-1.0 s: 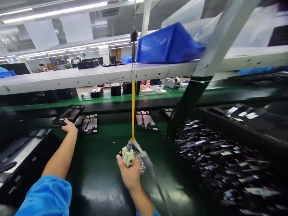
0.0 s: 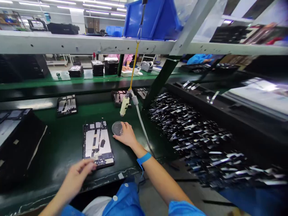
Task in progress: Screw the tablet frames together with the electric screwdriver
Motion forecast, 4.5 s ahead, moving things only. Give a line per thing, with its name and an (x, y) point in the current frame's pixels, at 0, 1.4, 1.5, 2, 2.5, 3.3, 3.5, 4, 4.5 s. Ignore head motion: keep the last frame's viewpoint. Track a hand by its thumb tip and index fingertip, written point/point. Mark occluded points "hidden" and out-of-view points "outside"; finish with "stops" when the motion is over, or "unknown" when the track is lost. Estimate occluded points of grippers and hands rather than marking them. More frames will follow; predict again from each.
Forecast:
round metal screw tray: (118, 129) (122, 145) stops
left hand: (93, 163)/(94, 163) (81, 123)/(82, 124) (81, 123)/(82, 124) (81, 123)/(83, 124) stops
right hand: (115, 137)/(121, 123) (119, 158)/(122, 143) (118, 162)/(118, 145) (119, 166)/(116, 148) (120, 141)/(122, 145) (122, 139)/(123, 140) (126, 139)/(124, 139) (123, 142)/(122, 141) (118, 160)/(114, 148)

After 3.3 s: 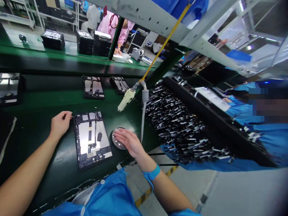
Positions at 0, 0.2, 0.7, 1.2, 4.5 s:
left hand: (71, 113)/(72, 113) (71, 113)/(73, 114) (71, 113)/(73, 114) (72, 113)/(73, 114) outside
right hand: (122, 131)/(120, 131) (125, 130)/(121, 130) (121, 134)/(119, 132) (116, 152)/(112, 140) (119, 142)/(118, 135)

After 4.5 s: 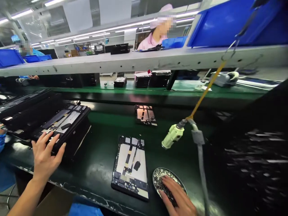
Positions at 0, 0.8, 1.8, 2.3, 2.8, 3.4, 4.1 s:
left hand: (63, 144)/(59, 133) (103, 150)/(105, 145) (116, 131)/(117, 131) (118, 133)/(119, 133) (120, 134)/(121, 134) stops
right hand: (162, 194)/(162, 183) (158, 209)/(159, 189) (153, 201)/(151, 180) (155, 204)/(154, 181) (165, 204)/(163, 184) (174, 180)/(175, 193) (165, 182)/(161, 187)

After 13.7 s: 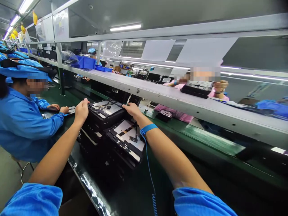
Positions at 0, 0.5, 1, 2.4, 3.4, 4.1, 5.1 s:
right hand: (123, 105)/(125, 107) (122, 103)/(123, 108) (151, 119)/(147, 121) outside outside outside outside

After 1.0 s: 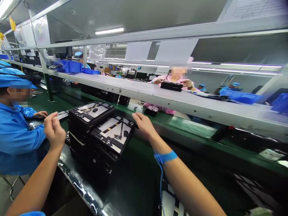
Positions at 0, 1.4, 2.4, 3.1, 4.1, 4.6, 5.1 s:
black and silver tablet frame: (173, 201) outside outside outside (184, 210) stops
right hand: (132, 115)/(130, 117) outside outside outside outside outside outside

